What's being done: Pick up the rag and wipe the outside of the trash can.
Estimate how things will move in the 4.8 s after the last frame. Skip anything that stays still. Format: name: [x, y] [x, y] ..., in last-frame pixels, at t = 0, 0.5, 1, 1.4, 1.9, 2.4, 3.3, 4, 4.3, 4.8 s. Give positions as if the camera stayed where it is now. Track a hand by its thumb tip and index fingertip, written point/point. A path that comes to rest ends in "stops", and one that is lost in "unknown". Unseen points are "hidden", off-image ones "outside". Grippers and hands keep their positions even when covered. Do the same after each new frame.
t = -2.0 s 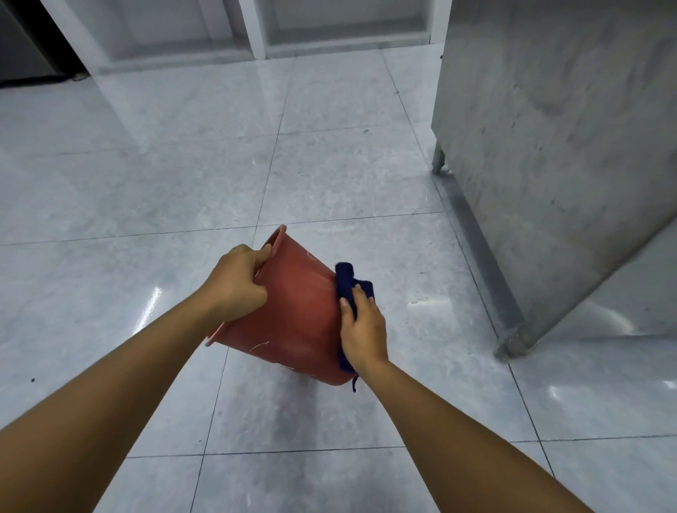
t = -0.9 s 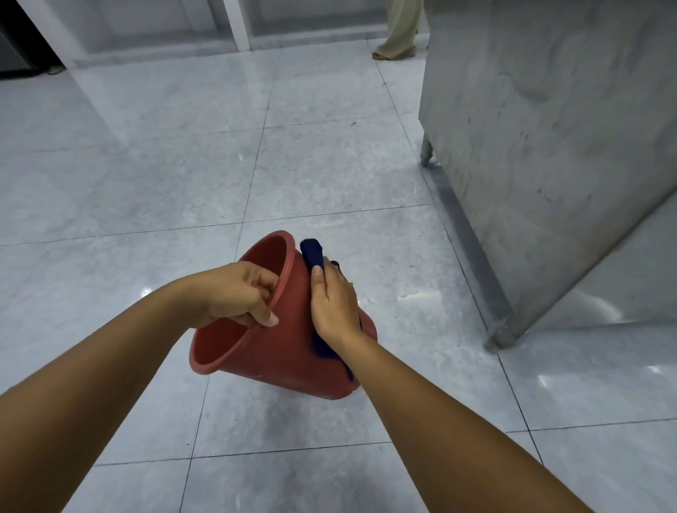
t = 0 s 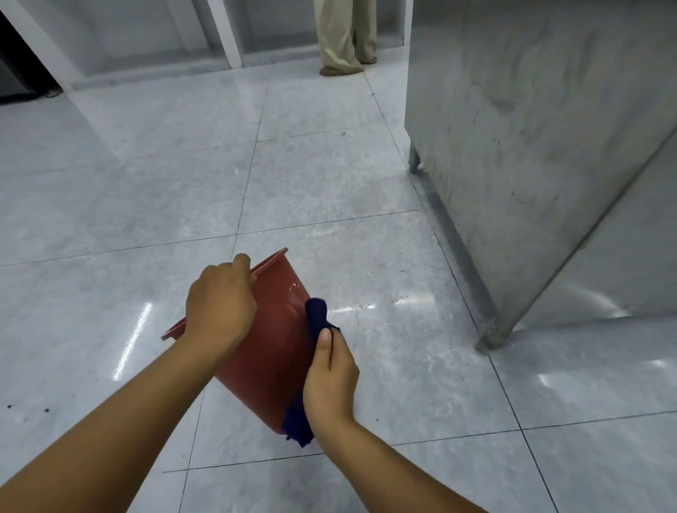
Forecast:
red plastic trash can: [264, 344] [252, 359] [264, 365] [249, 374] [251, 376] [285, 348] [271, 370] [268, 365] [265, 359] [316, 325]
dark blue rag: [311, 365] [293, 308] [348, 428] [319, 343] [325, 349] [332, 316] [304, 332] [335, 429] [359, 362] [367, 319]
left hand: [246, 269]/[242, 278] [234, 297]/[249, 290] [210, 327]/[267, 274] [230, 303]/[225, 301] [243, 296]/[244, 301] [253, 296]/[259, 302] [286, 298]/[284, 300] [262, 337]/[231, 354] [234, 316]/[228, 317] [307, 294]/[287, 297]
right hand: [328, 329]/[313, 321] [267, 311]/[282, 281] [367, 391]/[352, 399] [332, 312]/[317, 311] [340, 314]/[324, 316] [311, 329]/[310, 298] [296, 321]/[301, 288] [346, 390]/[342, 397] [375, 329]/[364, 337] [375, 295]/[371, 283]

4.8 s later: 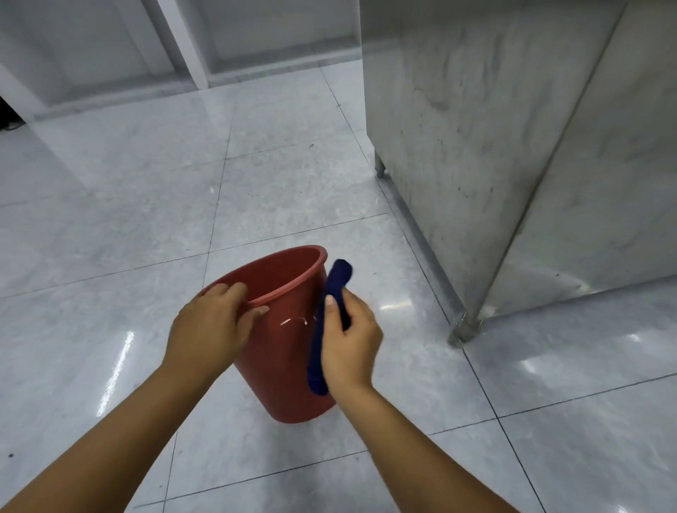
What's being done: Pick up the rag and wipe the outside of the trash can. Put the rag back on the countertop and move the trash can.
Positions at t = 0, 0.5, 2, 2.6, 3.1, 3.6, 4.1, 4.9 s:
red plastic trash can: [277, 333] [254, 341] [250, 373] [265, 363] [260, 385] [278, 363] [279, 326] [289, 308]
dark blue rag: [327, 323] [287, 309] [270, 331] [364, 365] [270, 327] [392, 385] [402, 347] [408, 145]
left hand: [265, 303]/[245, 308] [225, 318]/[226, 263] [221, 388]/[253, 344] [231, 379]/[241, 336] [237, 349]/[236, 329] [317, 359]/[327, 357] [301, 366]/[320, 361] [317, 106]/[341, 99]
right hand: [332, 298]/[329, 286] [270, 329]/[271, 296] [258, 313]/[256, 294] [380, 323]/[376, 327] [264, 318]/[263, 302] [401, 342]/[397, 348] [418, 312]/[406, 318] [401, 81]/[374, 112]

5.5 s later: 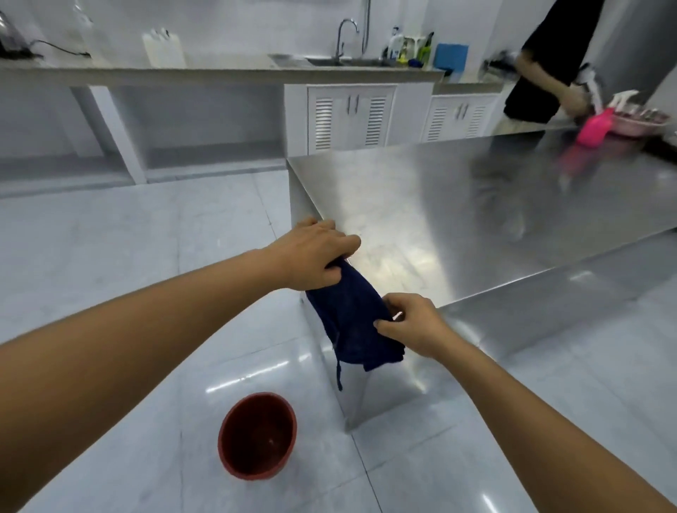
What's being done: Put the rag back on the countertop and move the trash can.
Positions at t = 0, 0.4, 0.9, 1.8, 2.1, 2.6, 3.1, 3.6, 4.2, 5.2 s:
red plastic trash can: [258, 436] [258, 436] [258, 436] [258, 436] [258, 436] [258, 436] [258, 436] [258, 436] [272, 440] [411, 463]
dark blue rag: [354, 317] [390, 289] [403, 280] [405, 268] [405, 268] [405, 268] [405, 268] hidden hidden hidden
left hand: [332, 265]/[335, 260] [368, 231]/[379, 236] [381, 256]/[390, 257] [150, 219]/[98, 199] outside outside [152, 418]/[117, 397] [238, 468]/[208, 453] [250, 477]/[248, 475] [385, 486]/[383, 479]
right hand: [378, 323]/[374, 321] [411, 294]/[408, 286] [430, 276]/[424, 275] [324, 241]/[336, 227] [220, 178]/[253, 153] [226, 226]/[246, 187] [274, 374]/[287, 351] [284, 438]/[297, 425] [301, 455]/[301, 455] [436, 500]/[435, 499]

